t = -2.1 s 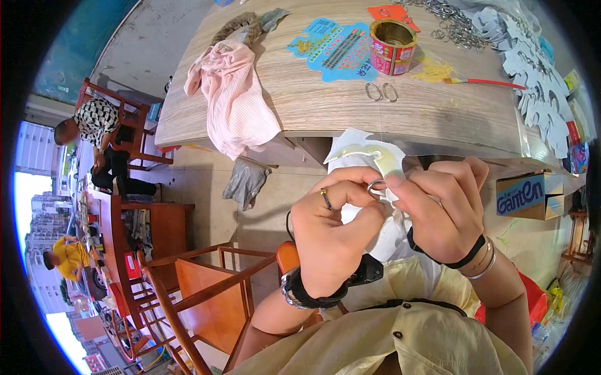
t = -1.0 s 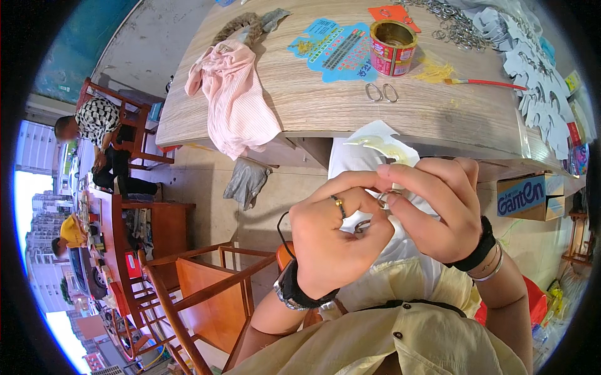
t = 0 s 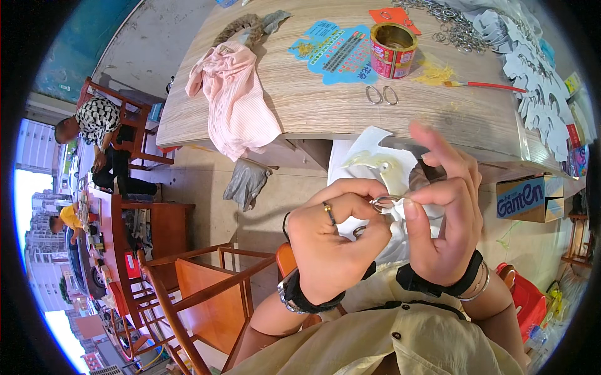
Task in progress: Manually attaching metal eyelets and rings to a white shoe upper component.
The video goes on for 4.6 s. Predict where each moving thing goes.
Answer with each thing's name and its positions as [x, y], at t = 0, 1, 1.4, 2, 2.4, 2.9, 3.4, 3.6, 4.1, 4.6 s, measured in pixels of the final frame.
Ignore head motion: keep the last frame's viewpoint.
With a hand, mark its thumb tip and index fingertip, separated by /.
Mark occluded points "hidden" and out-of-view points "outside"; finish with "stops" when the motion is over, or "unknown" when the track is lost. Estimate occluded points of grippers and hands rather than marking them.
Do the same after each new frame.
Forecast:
white shoe upper piece: [385, 178] [391, 178] [388, 176] [397, 233] [391, 249] [394, 269] [403, 272] [407, 263] [437, 246] [479, 227]
silver metal ring: [385, 202] [392, 218] [391, 223] [389, 223] [391, 246] [399, 264] [409, 264] [413, 255] [439, 236] [475, 215]
left hand: [375, 218]/[375, 218] [378, 232]/[377, 234] [378, 234]/[375, 238] [365, 241]/[376, 239] [368, 256]/[376, 253] [371, 281]/[380, 273] [383, 279]/[393, 272] [389, 269]/[399, 262] [423, 251]/[432, 246] [466, 226]/[467, 225]
right hand: [411, 200]/[421, 197] [415, 203]/[424, 197] [413, 208]/[420, 198] [407, 227]/[412, 218] [406, 257]/[416, 242] [419, 273]/[406, 262] [428, 269]/[427, 261] [429, 263]/[430, 254] [453, 248]/[455, 240] [481, 220]/[482, 212]

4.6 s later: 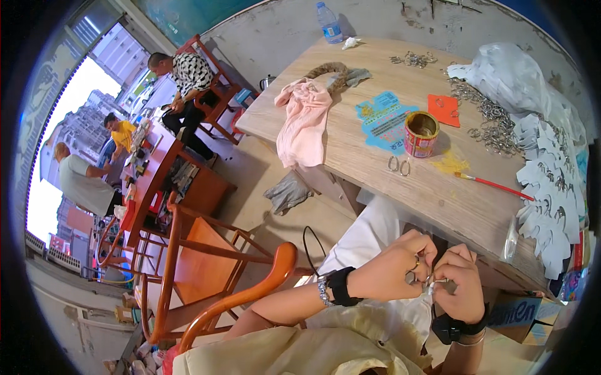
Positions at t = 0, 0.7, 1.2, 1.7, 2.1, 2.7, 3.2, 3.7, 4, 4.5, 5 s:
white shoe upper piece: [428, 292] [423, 305] [428, 309] [438, 308] [439, 300] [442, 295] stops
silver metal ring: [429, 281] [426, 294] [433, 301] [445, 302] [443, 297] [445, 292] [446, 284] [444, 284] [448, 284] [442, 287] [444, 286]
left hand: [416, 286]/[416, 283] [412, 301]/[415, 297] [416, 304]/[426, 303] [425, 313]/[434, 307] [425, 300]/[432, 297] [428, 294]/[432, 290] [427, 287]/[435, 283] [424, 287]/[432, 283] [429, 289]/[437, 284] [425, 291]/[432, 287] [427, 292]/[433, 288]
right hand: [435, 290]/[437, 283] [434, 305]/[438, 298] [439, 310]/[446, 306] [452, 311]/[457, 306] [454, 308]/[453, 303] [453, 302]/[454, 298] [453, 294]/[455, 289] [452, 298]/[452, 291] [453, 296]/[457, 288] [448, 298]/[451, 291] [449, 295]/[450, 290]

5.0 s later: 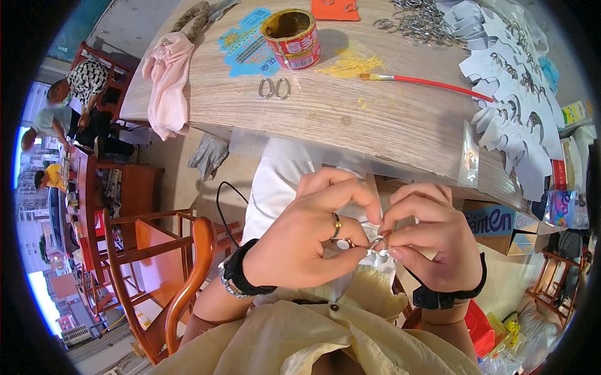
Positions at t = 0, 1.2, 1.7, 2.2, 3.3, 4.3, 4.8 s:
white shoe upper piece: [377, 253] [379, 256] [390, 202] [311, 138] [309, 130] [291, 123] [283, 116]
silver metal ring: [378, 244] [380, 249] [349, 208] [294, 151] [358, 159] [364, 147] [363, 152]
left hand: [354, 256]/[360, 252] [357, 257]/[361, 254] [342, 236]/[344, 225] [302, 168]/[318, 162] [344, 156]/[354, 141] [346, 150]/[347, 138] [343, 146]/[339, 137]
right hand: [392, 254]/[390, 249] [399, 256]/[398, 250] [423, 281]/[472, 141] [344, 182]/[360, 138] [377, 164]/[382, 150] [377, 159]/[384, 148] [379, 154]/[388, 143]

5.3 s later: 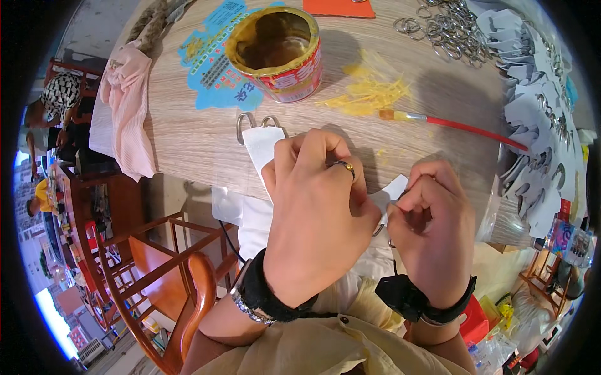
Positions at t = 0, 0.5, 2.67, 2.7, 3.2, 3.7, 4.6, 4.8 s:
white shoe upper piece: [269, 155] [393, 189] [358, 321] [357, 321] [338, 327] [310, 313] [294, 322] [291, 325]
silver metal ring: [379, 227] hidden [338, 332] [336, 332] [327, 339] [331, 336] hidden hidden
left hand: [354, 209]/[348, 203] [357, 198]/[365, 174] [326, 311]/[330, 324] [322, 313]/[326, 325] [310, 319]/[313, 330] [282, 332]/[282, 323] [312, 352]/[315, 333] [303, 353]/[307, 340]
right hand: [399, 212]/[413, 211] [407, 204]/[411, 178] [373, 311]/[378, 297] [370, 311]/[375, 298] [338, 334]/[346, 316] [335, 325]/[347, 321] [316, 355]/[330, 350] [306, 359]/[324, 354]

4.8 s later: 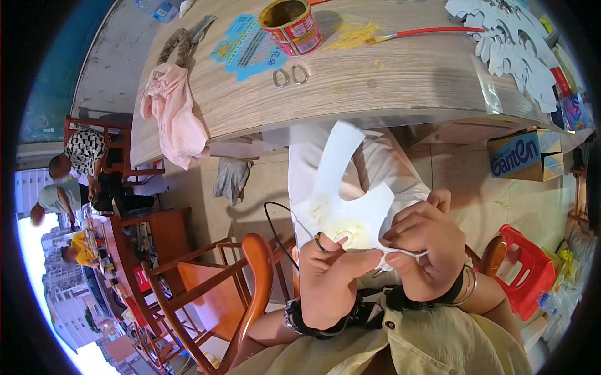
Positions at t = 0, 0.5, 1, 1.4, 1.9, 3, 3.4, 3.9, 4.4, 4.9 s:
white shoe upper piece: [349, 217] [343, 210] [347, 208] [363, 205] [351, 202] [356, 174] [369, 173] [374, 169] [393, 182] [395, 180]
silver metal ring: hidden hidden [356, 258] [362, 255] [357, 252] [361, 218] hidden hidden hidden hidden
left hand: [371, 259]/[370, 229] [365, 244]/[361, 217] [354, 235]/[359, 212] [366, 231]/[374, 216] [358, 227]/[358, 214] [358, 189]/[361, 178] [376, 194]/[378, 184] [387, 193]/[385, 185] [396, 202]/[398, 192] [403, 212]/[406, 208]
right hand: [377, 263]/[395, 253] [386, 246]/[391, 243] [367, 269]/[360, 243] [377, 260]/[368, 255] [374, 261]/[368, 236] [401, 209]/[385, 208] [385, 234]/[387, 235] [395, 223]/[386, 217] [396, 248]/[392, 226] [405, 237]/[398, 215]

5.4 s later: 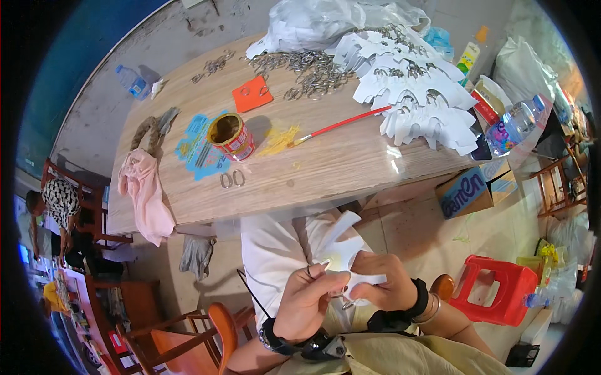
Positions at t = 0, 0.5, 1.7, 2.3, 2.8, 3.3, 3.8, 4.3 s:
white shoe upper piece: [342, 255] [343, 242] [360, 242] [353, 239] [365, 245] [381, 242] [373, 255] [378, 247]
silver metal ring: hidden [344, 273] hidden [341, 261] [341, 266] [344, 281] [343, 278] [342, 275]
left hand: [336, 279]/[341, 277] [348, 254]/[351, 255] [359, 268]/[354, 241] [361, 265]/[360, 252] [360, 272]/[356, 265] [368, 284]/[361, 278] [360, 300]/[351, 293] [357, 298]/[354, 280]
right hand: [348, 296]/[350, 285] [376, 251]/[368, 238] [370, 265]/[371, 254] [370, 259]/[366, 263] [394, 228]/[365, 241] [409, 224]/[392, 231] [390, 231]/[377, 232] [398, 222]/[387, 225]

